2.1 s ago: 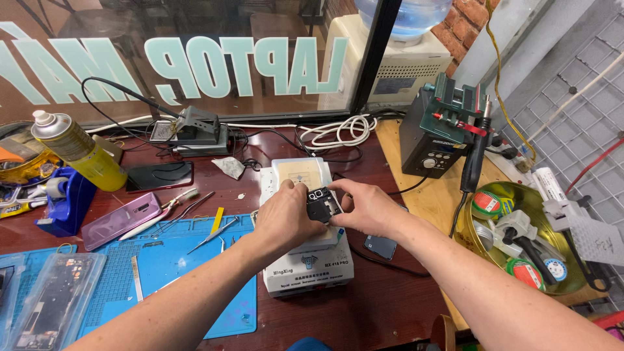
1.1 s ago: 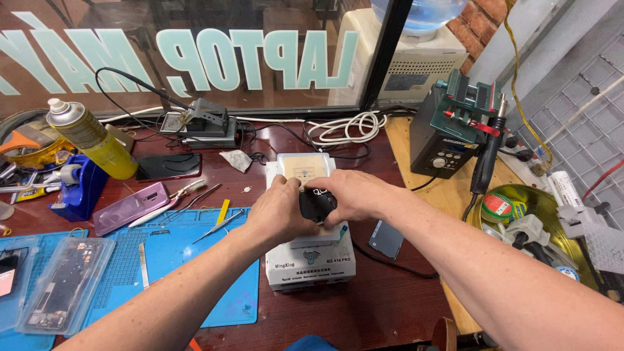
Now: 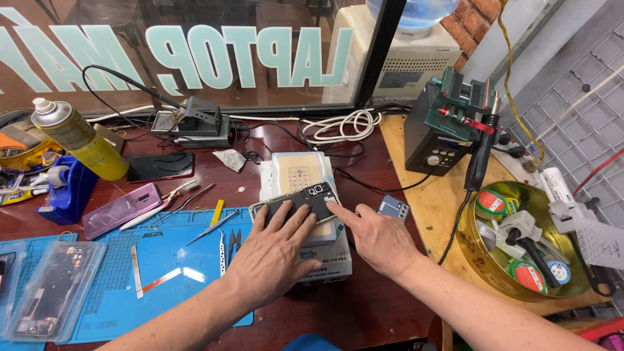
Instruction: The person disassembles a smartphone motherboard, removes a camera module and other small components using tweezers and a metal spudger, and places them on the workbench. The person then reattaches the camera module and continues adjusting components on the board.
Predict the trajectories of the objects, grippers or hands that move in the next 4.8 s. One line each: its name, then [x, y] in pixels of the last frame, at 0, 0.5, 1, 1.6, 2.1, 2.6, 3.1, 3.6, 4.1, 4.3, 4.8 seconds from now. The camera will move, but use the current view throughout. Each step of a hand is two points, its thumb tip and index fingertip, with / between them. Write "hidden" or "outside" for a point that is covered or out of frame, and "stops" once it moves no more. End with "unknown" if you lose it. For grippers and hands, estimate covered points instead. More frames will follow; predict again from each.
opened smartphone: [297, 207] [263, 217] [263, 217] [263, 217] [263, 217] [306, 207] [318, 203] [316, 205] [318, 205] [318, 206] [312, 210]
curved metal tweezers: [222, 253] [222, 253] [222, 253] [222, 264] [193, 226] [345, 186] [340, 216] [341, 220] [348, 221] [367, 207] [356, 191]
small brass screwdriver: hidden [324, 193] [158, 244] [196, 261] stops
left hand: [319, 267]/[312, 213] [328, 203]/[327, 190] [203, 254]/[200, 246] [230, 242]/[220, 243] [206, 200]/[202, 204] [319, 205]/[306, 170] [320, 223]/[308, 193] [320, 222]/[305, 194] [318, 214]/[302, 174] [316, 213]/[301, 177] [313, 223]/[296, 169]
right hand: [354, 224]/[332, 203] [330, 151]/[317, 151] [294, 163]/[293, 155] [337, 162]/[332, 158] [338, 160]/[331, 158] [343, 191]/[338, 188] [346, 215]/[346, 215] [342, 219]/[344, 214] [345, 221]/[351, 221] [350, 208]/[353, 213] [332, 196]/[335, 197]

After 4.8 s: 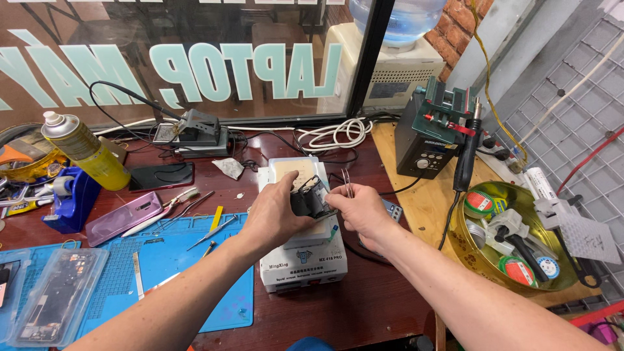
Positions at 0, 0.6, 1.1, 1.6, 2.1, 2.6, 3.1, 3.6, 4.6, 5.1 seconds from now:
opened smartphone: [308, 208] [308, 203] [306, 206] [304, 208] [302, 209] [302, 211] [296, 214] [300, 212] [311, 210] [307, 211]
black motherboard cover plate: [308, 198] [303, 196] [296, 200] [295, 202] [297, 202] [294, 205] [265, 191] [216, 229] [230, 223] [230, 223]
curved metal tweezers: [347, 185] [324, 187] [326, 177] [324, 178] [304, 179] [292, 180] [331, 176] [323, 179] [343, 188] [340, 192]
left hand: [310, 223]/[293, 172] [316, 214]/[303, 174] [309, 216]/[290, 181] [307, 218]/[290, 186] [313, 219]/[293, 187] [308, 218]/[295, 191] [273, 184]/[258, 159] [201, 215]/[211, 217] [304, 200]/[299, 194] [301, 200]/[295, 195]
right hand: [327, 197]/[331, 198] [318, 190]/[318, 196] [314, 193]/[312, 178] [313, 194]/[307, 188] [309, 187]/[300, 168] [304, 197]/[285, 174] [325, 184]/[321, 176] [319, 187]/[314, 182] [336, 196]/[333, 194] [333, 203]/[332, 198]

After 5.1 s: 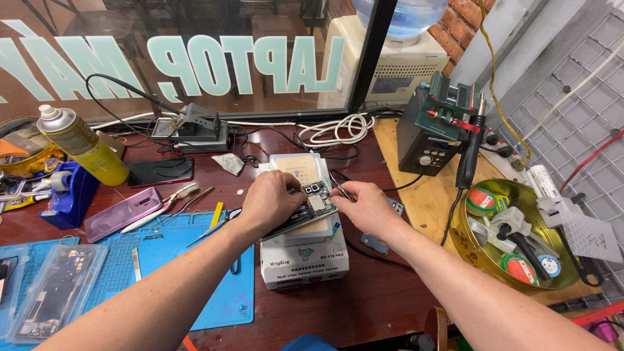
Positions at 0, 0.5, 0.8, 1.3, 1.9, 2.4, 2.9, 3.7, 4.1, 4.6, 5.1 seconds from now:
curved metal tweezers: [342, 189] [318, 188] [301, 188] [301, 185] [317, 193] [304, 191] [311, 184] [303, 200] [308, 201] [349, 174] [344, 188]
left hand: [302, 198]/[297, 192] [304, 231]/[296, 202] [304, 230]/[295, 201] [305, 229]/[290, 194] [305, 230]/[290, 206] [301, 231]/[288, 210] [300, 231]/[289, 211] [297, 230]/[285, 212] [297, 231]/[285, 215] [307, 221]/[301, 201] [302, 207]/[298, 198]
right hand: [335, 201]/[334, 195] [320, 200]/[308, 178] [311, 200]/[297, 177] [313, 196]/[293, 176] [314, 202]/[307, 182] [317, 206]/[294, 187] [314, 202]/[296, 175] [319, 215]/[299, 187] [317, 218]/[297, 188] [345, 188]/[342, 183] [340, 204]/[342, 197]

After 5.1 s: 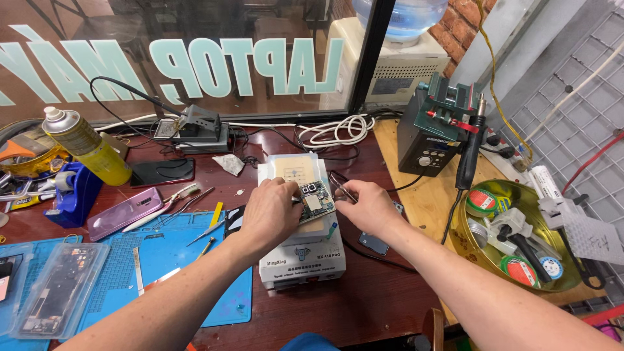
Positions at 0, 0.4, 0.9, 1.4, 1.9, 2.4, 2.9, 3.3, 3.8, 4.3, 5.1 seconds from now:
opened smartphone: [311, 204] [306, 205] [306, 207] [306, 208] [303, 205] [296, 213] [299, 215] [308, 212] [310, 206] stops
curved metal tweezers: [342, 188] [318, 184] [309, 187] [317, 189] [321, 192] [320, 146] [310, 146] [329, 168] [326, 174] [332, 170] [338, 168]
small black camera module: hidden hidden hidden hidden hidden [310, 160] [300, 167] [295, 164] stops
left hand: [300, 207]/[296, 198] [299, 204]/[294, 194] [294, 202]/[291, 193] [296, 203]/[294, 191] [294, 203]/[292, 189] [283, 189]/[281, 181] [282, 187]/[281, 179] [306, 206]/[299, 189] [309, 226]/[299, 194] [309, 228]/[299, 194] [309, 227]/[294, 194]
right hand: [338, 204]/[341, 197] [320, 195]/[310, 179] [324, 195]/[303, 176] [325, 197]/[310, 182] [323, 198]/[325, 193] [311, 156]/[311, 157] [308, 164]/[306, 159] [323, 185]/[317, 175] [322, 187]/[321, 175] [326, 190]/[324, 179] [328, 186]/[325, 183]

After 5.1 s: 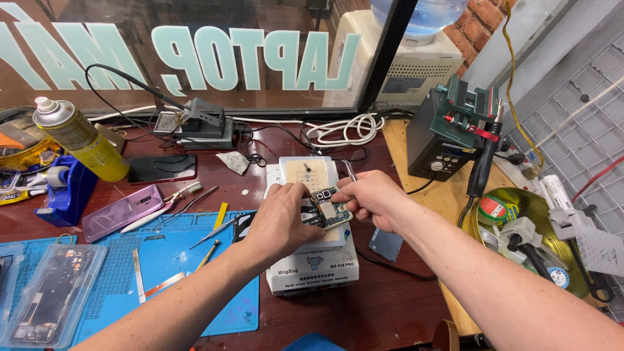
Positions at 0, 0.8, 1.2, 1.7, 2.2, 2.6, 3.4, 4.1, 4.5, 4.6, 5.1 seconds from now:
opened smartphone: [324, 211] [319, 214] [318, 213] [320, 213] [320, 208] [317, 201] [284, 190] [302, 207] [307, 206] [309, 207] [294, 201]
curved metal tweezers: [350, 173] [310, 187] [314, 182] [354, 187] [362, 201] [357, 214] stops
left hand: [320, 234]/[305, 199] [322, 236]/[298, 206] [321, 236]/[299, 200] [319, 212]/[307, 194] [323, 235]/[301, 198] [318, 226]/[296, 194] [300, 219]/[272, 171] [296, 225]/[294, 177] [303, 234]/[301, 177] [303, 235]/[297, 182] [295, 210]/[285, 198]
right hand: [340, 191]/[336, 187] [320, 194]/[324, 190] [317, 188]/[319, 185] [362, 194]/[358, 200] [349, 214]/[344, 211] [338, 220]/[338, 217] [336, 224]/[339, 221] stops

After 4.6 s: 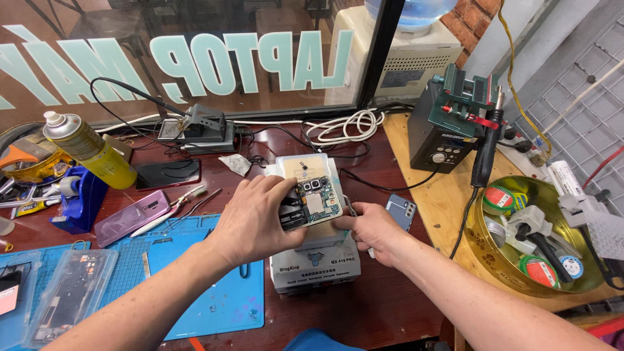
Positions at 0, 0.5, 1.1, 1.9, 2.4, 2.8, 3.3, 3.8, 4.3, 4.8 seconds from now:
opened smartphone: [304, 205] [291, 199] [312, 209] stops
curved metal tweezers: [351, 209] [352, 209] [349, 191] hidden hidden hidden hidden hidden hidden hidden
left hand: [300, 232]/[292, 181] [291, 208]/[283, 197] [309, 229]/[299, 201] [310, 227]/[304, 219] [311, 238]/[300, 221] [307, 229]/[301, 220] [324, 246]/[322, 199] [309, 256]/[305, 209] [306, 249]/[301, 214] [301, 222]/[303, 217]
right hand: [334, 222]/[336, 218] [333, 220]/[336, 219] [353, 196]/[349, 199] [348, 205]/[337, 208] [349, 205]/[337, 209] [349, 206]/[338, 210] [350, 206]/[339, 210] [350, 207]/[339, 211] [348, 208]/[339, 213] [345, 201]/[344, 203]

